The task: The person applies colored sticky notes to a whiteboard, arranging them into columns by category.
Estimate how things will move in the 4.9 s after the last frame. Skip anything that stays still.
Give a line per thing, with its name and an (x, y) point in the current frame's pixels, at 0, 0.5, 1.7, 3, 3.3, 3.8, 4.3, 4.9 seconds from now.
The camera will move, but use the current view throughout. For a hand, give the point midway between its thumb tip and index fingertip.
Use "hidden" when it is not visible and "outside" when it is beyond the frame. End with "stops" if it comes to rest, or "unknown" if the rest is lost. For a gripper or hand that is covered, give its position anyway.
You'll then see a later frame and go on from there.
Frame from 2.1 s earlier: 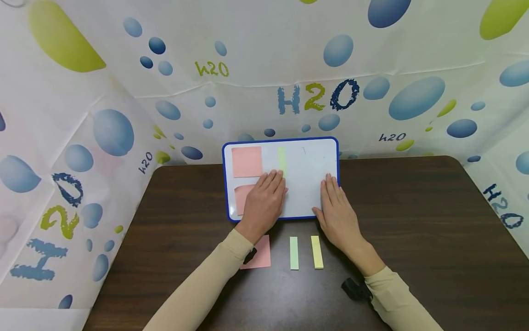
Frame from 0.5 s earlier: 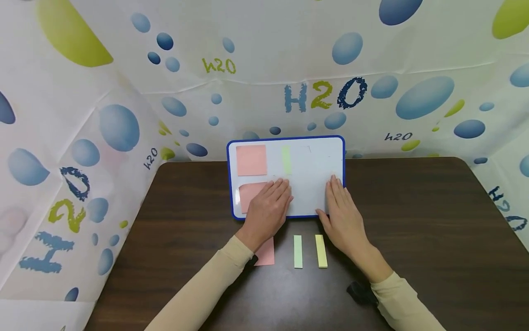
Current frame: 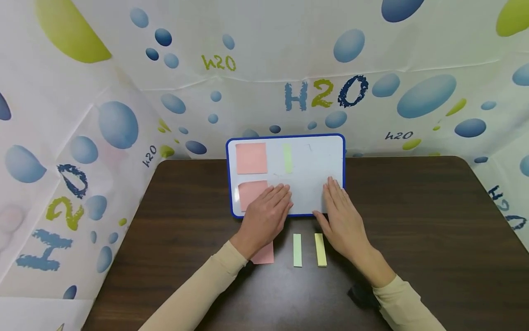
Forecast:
left hand: (286, 199) (287, 214) (290, 240) (295, 245) (296, 248) (295, 246) (293, 242) (292, 240)
right hand: (313, 200) (307, 213) (294, 245) (296, 245) (296, 244) (295, 244) (295, 244) (299, 251)

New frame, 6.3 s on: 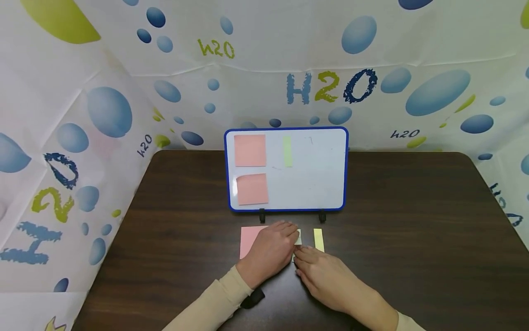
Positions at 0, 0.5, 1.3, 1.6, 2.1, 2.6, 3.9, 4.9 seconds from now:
green sticky note strip: (298, 238) (298, 236) (297, 233) (297, 231) (298, 230) (297, 227) (291, 200) (290, 188)
left hand: (289, 238) (290, 234) (289, 230) (290, 228) (291, 229) (291, 226) (284, 198) (282, 184)
right hand: (288, 263) (288, 262) (288, 265) (288, 263) (287, 261) (287, 260) (312, 210) (319, 188)

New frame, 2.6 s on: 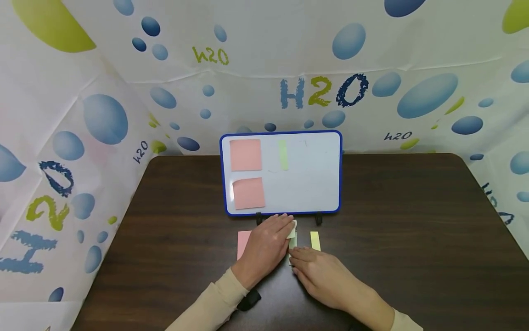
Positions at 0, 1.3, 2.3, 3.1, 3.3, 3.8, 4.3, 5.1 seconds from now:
green sticky note strip: (293, 230) (287, 203) (286, 191) (286, 192) (287, 192) (288, 193) (288, 195) (285, 185)
left hand: (287, 229) (280, 201) (278, 188) (278, 186) (279, 186) (280, 190) (281, 194) (283, 203)
right hand: (284, 262) (307, 212) (315, 191) unknown

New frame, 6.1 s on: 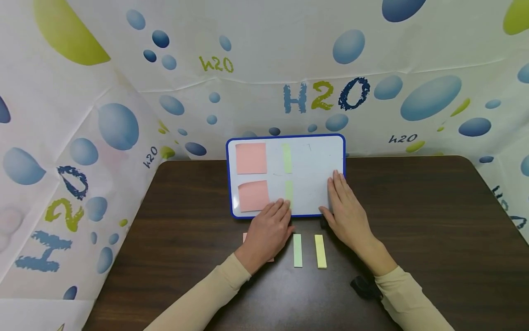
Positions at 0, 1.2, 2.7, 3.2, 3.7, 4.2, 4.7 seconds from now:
left hand: (286, 218) (286, 219) (299, 240) (310, 250) (315, 250) stops
right hand: (319, 194) (319, 194) (317, 229) (314, 248) stops

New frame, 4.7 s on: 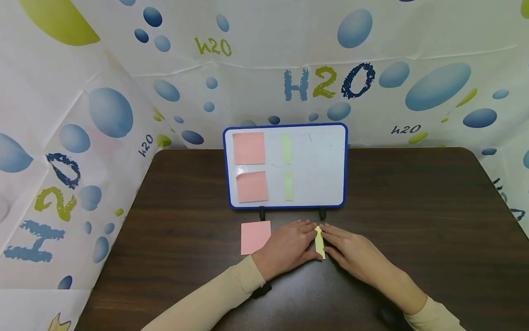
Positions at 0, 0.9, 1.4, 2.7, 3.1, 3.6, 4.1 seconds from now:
yellow sticky note strip: (320, 243) (320, 236) (320, 236) (319, 233) (317, 230) (318, 222) (313, 216)
left hand: (314, 243) (313, 239) (310, 235) (310, 230) (309, 225) (311, 221) (306, 216)
right hand: (317, 241) (316, 238) (317, 244) (309, 255) (310, 256) (310, 256) (309, 252)

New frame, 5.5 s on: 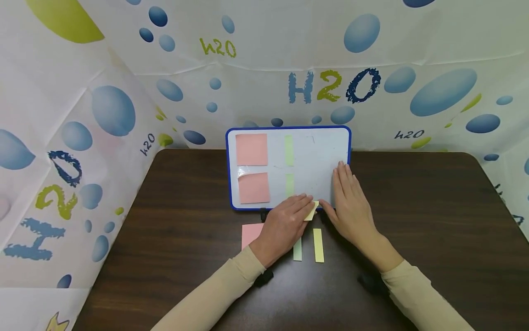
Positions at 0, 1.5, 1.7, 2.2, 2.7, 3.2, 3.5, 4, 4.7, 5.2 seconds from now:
yellow sticky note strip: (312, 211) (317, 166) (318, 159) (317, 145) (318, 142) (318, 145) stops
left hand: (304, 211) (309, 163) (309, 156) (310, 141) (309, 136) (310, 138) (309, 139) (309, 143) (315, 152) (315, 156)

